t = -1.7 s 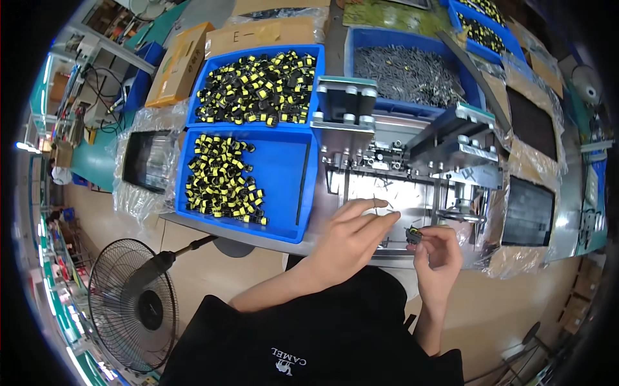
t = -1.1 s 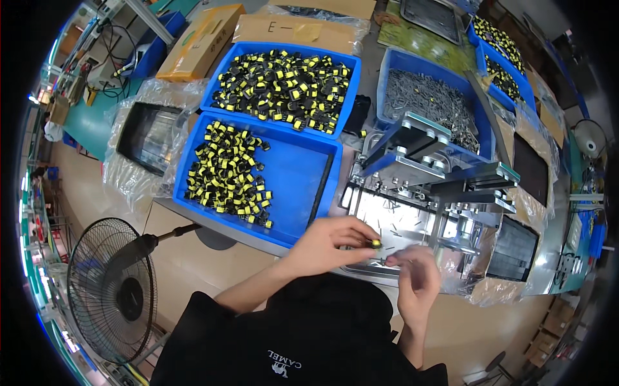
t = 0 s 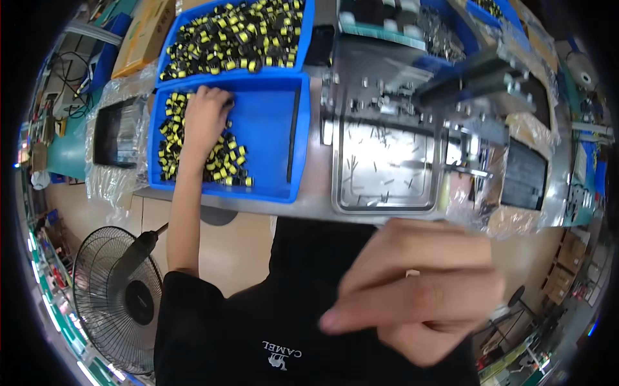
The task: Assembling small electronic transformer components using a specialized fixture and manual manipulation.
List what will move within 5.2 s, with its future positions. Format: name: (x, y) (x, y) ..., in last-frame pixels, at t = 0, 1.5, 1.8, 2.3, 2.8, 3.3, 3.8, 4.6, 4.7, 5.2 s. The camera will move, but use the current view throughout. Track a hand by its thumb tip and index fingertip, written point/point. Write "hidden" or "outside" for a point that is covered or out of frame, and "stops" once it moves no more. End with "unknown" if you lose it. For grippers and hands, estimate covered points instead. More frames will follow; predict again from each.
metal handwheel with pale crank handle: (467, 171) (462, 172) (462, 172) (457, 172) (456, 169) (450, 170) (450, 159) (454, 147) (454, 146) (456, 139)
small black and yellow transformer: (229, 101) (395, 95) (396, 97) (392, 97) (393, 94) hidden hidden hidden hidden hidden
left hand: (227, 107)/(230, 93) (379, 105)/(390, 98) (379, 103)/(389, 100) (376, 107)/(385, 100) (378, 103)/(390, 96) (373, 112)/(382, 107) (371, 106)/(381, 99) (380, 78)/(378, 71) (381, 77)/(379, 72) (373, 84)/(370, 81)
right hand: (373, 301)/(333, 303) (435, 219)/(445, 231) (435, 216)/(444, 228) (462, 214)/(466, 222) (461, 211)/(463, 218) (453, 207)/(457, 215) (444, 195)/(449, 199) (456, 156)/(458, 150) (454, 159)/(456, 156) (437, 172)/(442, 170)

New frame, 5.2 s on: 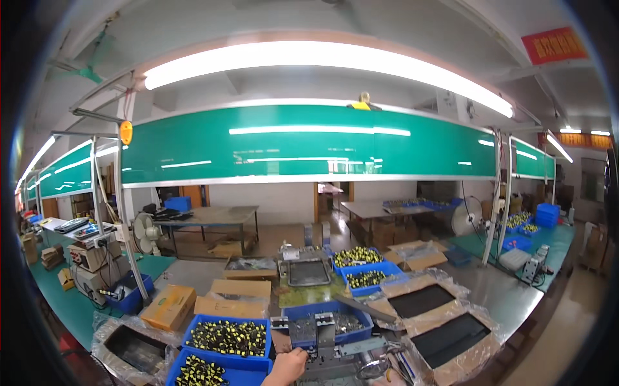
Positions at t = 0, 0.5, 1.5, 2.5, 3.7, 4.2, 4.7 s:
metal handwheel with pale crank handle: (373, 368) (374, 368) (380, 378) (376, 375) (374, 370) stops
left hand: (304, 360)/(303, 359) (303, 358)/(303, 357) (304, 368)/(307, 364) (302, 370)/(306, 363) outside outside outside

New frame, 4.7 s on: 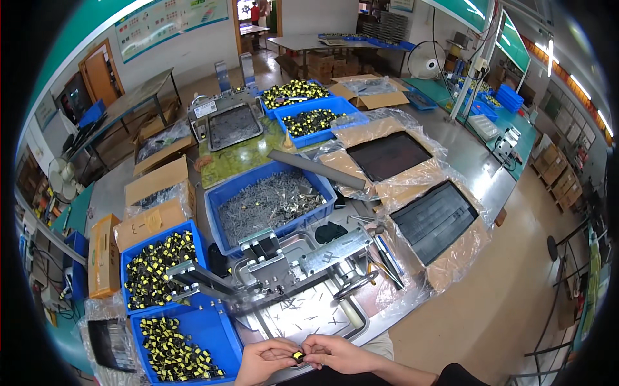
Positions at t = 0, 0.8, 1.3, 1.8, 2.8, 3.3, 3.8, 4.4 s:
small black and yellow transformer: (298, 356) (304, 340) (304, 336) (301, 340) (303, 336) (303, 343) (310, 344) (252, 337)
left hand: (292, 362)/(289, 348) (296, 349)/(292, 338) (292, 343)/(292, 332) (294, 348)/(290, 336) (295, 343)/(293, 333) (301, 351)/(299, 337) (307, 356)/(304, 338) (246, 345)/(243, 335)
right hand: (306, 359)/(304, 355) (310, 346)/(305, 332) (314, 340)/(309, 326) (312, 346)/(304, 332) (311, 343)/(308, 331) (306, 351)/(299, 337) (317, 351)/(314, 337) (326, 347)/(318, 336)

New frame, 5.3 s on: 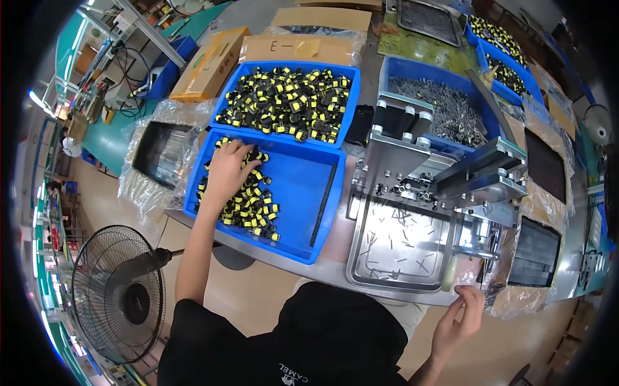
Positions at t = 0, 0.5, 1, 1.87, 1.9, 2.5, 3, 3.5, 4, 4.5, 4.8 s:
small black and yellow transformer: hidden (271, 165) (311, 196) hidden hidden hidden hidden hidden hidden hidden hidden
left hand: (257, 163)/(253, 151) (261, 170)/(268, 151) (299, 204)/(314, 176) (395, 198)/(403, 187) (396, 200)/(404, 188) (397, 207)/(412, 190) (391, 200)/(401, 193) (393, 197)/(398, 192) stops
right hand: (462, 298)/(461, 291) (450, 295)/(453, 297) (437, 290)/(446, 298) (444, 282)/(462, 247) (444, 281)/(464, 246) (460, 279)/(489, 250) (447, 289)/(460, 282) (454, 286)/(461, 291) (452, 285)/(457, 288) (445, 285)/(450, 287) (461, 287)/(466, 292)

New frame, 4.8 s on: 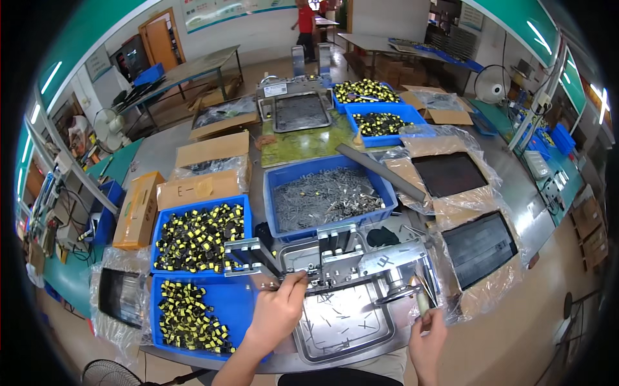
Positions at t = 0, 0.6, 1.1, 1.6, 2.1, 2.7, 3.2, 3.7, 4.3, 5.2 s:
small black and yellow transformer: hidden hidden hidden hidden hidden hidden hidden hidden (309, 275) (347, 336)
left hand: (301, 290)/(303, 285) (301, 290)/(304, 286) (302, 290)/(304, 284) (302, 293)/(306, 283) (301, 294)/(304, 282) (309, 295)/(313, 279) (311, 297)/(315, 280) (309, 294)/(311, 280) (300, 298)/(306, 278) (337, 348)/(341, 325)
right hand: (415, 322)/(421, 323) (398, 330)/(405, 329) (399, 330)/(405, 331) (401, 330)/(405, 327) (420, 318)/(423, 324) (398, 327)/(403, 326) (413, 320)/(418, 326) (395, 328)/(400, 327) (392, 333)/(396, 327) (356, 344)/(356, 324)

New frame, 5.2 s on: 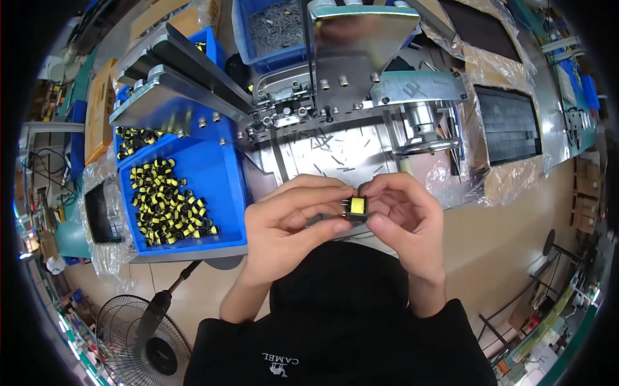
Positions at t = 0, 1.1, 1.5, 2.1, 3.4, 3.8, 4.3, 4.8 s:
small black and yellow transformer: (356, 207) (354, 225) (355, 205) (358, 210) (366, 206) (341, 201) (118, 145) hidden
left hand: (340, 225)/(346, 188) (343, 243)/(349, 204) (344, 228)/(343, 189) (336, 223)/(343, 188) (348, 220)/(356, 200) (323, 218)/(325, 197) (119, 151)/(114, 142) (177, 168)/(170, 160)
right hand: (370, 222)/(368, 187) (370, 246)/(381, 220) (356, 227)/(362, 188) (363, 225)/(366, 191) (374, 225)/(375, 200) (352, 219)/(352, 197) (428, 204)/(430, 201) (417, 208)/(424, 215)

